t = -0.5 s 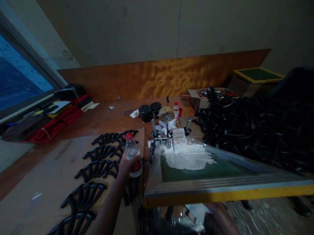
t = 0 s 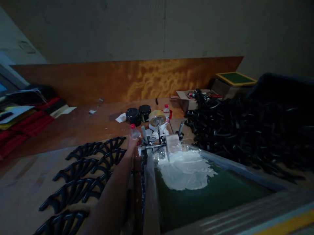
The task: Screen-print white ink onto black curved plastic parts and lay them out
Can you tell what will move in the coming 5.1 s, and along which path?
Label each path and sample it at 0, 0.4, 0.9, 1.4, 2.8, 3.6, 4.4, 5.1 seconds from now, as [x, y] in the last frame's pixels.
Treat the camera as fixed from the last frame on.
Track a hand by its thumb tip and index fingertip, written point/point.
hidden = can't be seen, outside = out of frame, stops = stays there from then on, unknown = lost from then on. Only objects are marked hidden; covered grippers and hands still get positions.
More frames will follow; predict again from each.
white wiping tissue: [195, 220] [192, 213] [189, 205] [166, 210] [211, 210] [197, 210] [163, 209] [168, 219]
black curved plastic part: hidden hidden [168, 208] [163, 234] [142, 209] hidden hidden hidden
black curved plastic part: [107, 221] [107, 221] [107, 221] [107, 221] [107, 221] [106, 218] [161, 228] [163, 234]

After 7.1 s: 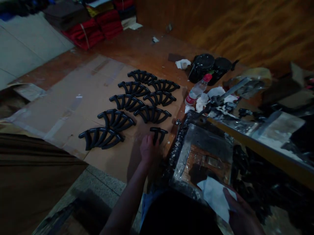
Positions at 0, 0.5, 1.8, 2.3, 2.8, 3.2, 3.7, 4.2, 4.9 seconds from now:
yellow-edged screen printing frame: [265, 153] [265, 153] [265, 153] [265, 153] [265, 153] [265, 153] [245, 146] [206, 165] [203, 166]
small ink squeegee: [282, 131] [282, 131] [282, 131] [282, 131] [282, 131] [282, 131] [282, 131] [282, 131] [235, 164]
black curved plastic part: [155, 134] [165, 135] [154, 135] hidden hidden hidden hidden [157, 138] [157, 138]
black curved plastic part: hidden hidden hidden hidden [306, 177] [269, 176] [220, 175] hidden hidden
left hand: [157, 139]/[154, 138] [168, 142]/[166, 140] [153, 141]/[151, 138] [163, 147]/[159, 142] unknown

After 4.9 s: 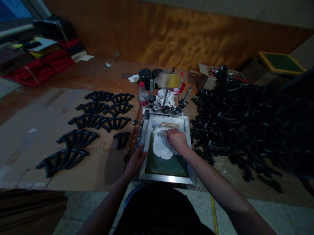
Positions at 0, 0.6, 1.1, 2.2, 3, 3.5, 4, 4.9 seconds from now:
yellow-edged screen printing frame: [167, 149] [167, 148] [167, 148] [185, 124] [185, 124] [188, 129] [167, 149] [167, 150]
small ink squeegee: [166, 133] [162, 137] [164, 147] [171, 104] [171, 104] [171, 104] [168, 127] [165, 129]
black curved plastic part: hidden hidden hidden [165, 146] [132, 146] [110, 146] stops
black curved plastic part: hidden hidden hidden hidden [193, 143] [162, 146] hidden hidden
left hand: [146, 152]/[144, 145] [146, 152]/[145, 145] [146, 152]/[144, 145] [157, 142]/[159, 145] unknown
right hand: [170, 137]/[169, 135] [164, 140]/[163, 138] [169, 151]/[165, 150] [167, 148]/[168, 148] [191, 139]/[189, 133] [169, 151]/[165, 146] [168, 131]/[167, 124] [166, 133]/[161, 124]

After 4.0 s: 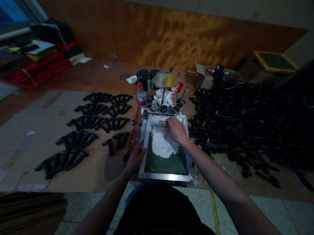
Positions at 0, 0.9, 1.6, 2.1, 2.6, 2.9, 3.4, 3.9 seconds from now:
yellow-edged screen printing frame: [166, 148] [166, 148] [188, 120] [188, 120] [187, 118] [179, 140] [166, 147] [166, 147]
small ink squeegee: [166, 125] [163, 127] [166, 103] [166, 103] [166, 103] [166, 103] [161, 135] [160, 150]
black curved plastic part: hidden hidden [159, 143] [135, 146] [101, 149] stops
black curved plastic part: hidden hidden hidden [185, 140] [159, 144] hidden hidden hidden
left hand: [146, 148]/[143, 141] [146, 147]/[142, 140] [156, 140]/[160, 144] unknown
right hand: [166, 130]/[165, 123] [164, 132]/[160, 123] [162, 149]/[163, 147] [186, 142]/[190, 140] [166, 148]/[161, 145] [183, 140]/[179, 135] [165, 138]/[163, 136] [167, 151]/[162, 150]

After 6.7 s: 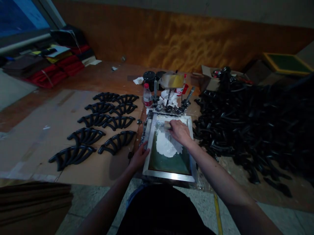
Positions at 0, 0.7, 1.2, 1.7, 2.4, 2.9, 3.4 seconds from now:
yellow-edged screen printing frame: [170, 147] [170, 147] [184, 140] [204, 116] stops
small ink squeegee: [169, 125] [166, 151] [172, 101] stops
black curved plastic part: [125, 137] [125, 137] [125, 137] [125, 137] [117, 136] stops
black curved plastic part: [131, 136] [131, 136] [131, 136] [131, 136] [125, 133] stops
black curved plastic part: [113, 142] [113, 142] [113, 142] [113, 142] [113, 142] [108, 146] [108, 143]
black curved plastic part: hidden hidden hidden [164, 142] [95, 162] [99, 156] [97, 150]
left hand: [149, 149]/[147, 142] [149, 149]/[148, 144] [140, 127]/[148, 130] [159, 141]/[162, 144] [102, 158]/[106, 164] [106, 153]/[110, 160] [103, 150]/[104, 155]
right hand: [170, 131]/[170, 126] [170, 153]/[165, 151] [199, 115]/[197, 114] [170, 145]/[171, 144] [121, 148]/[119, 146] [116, 144]/[118, 144] [123, 140]/[123, 139]

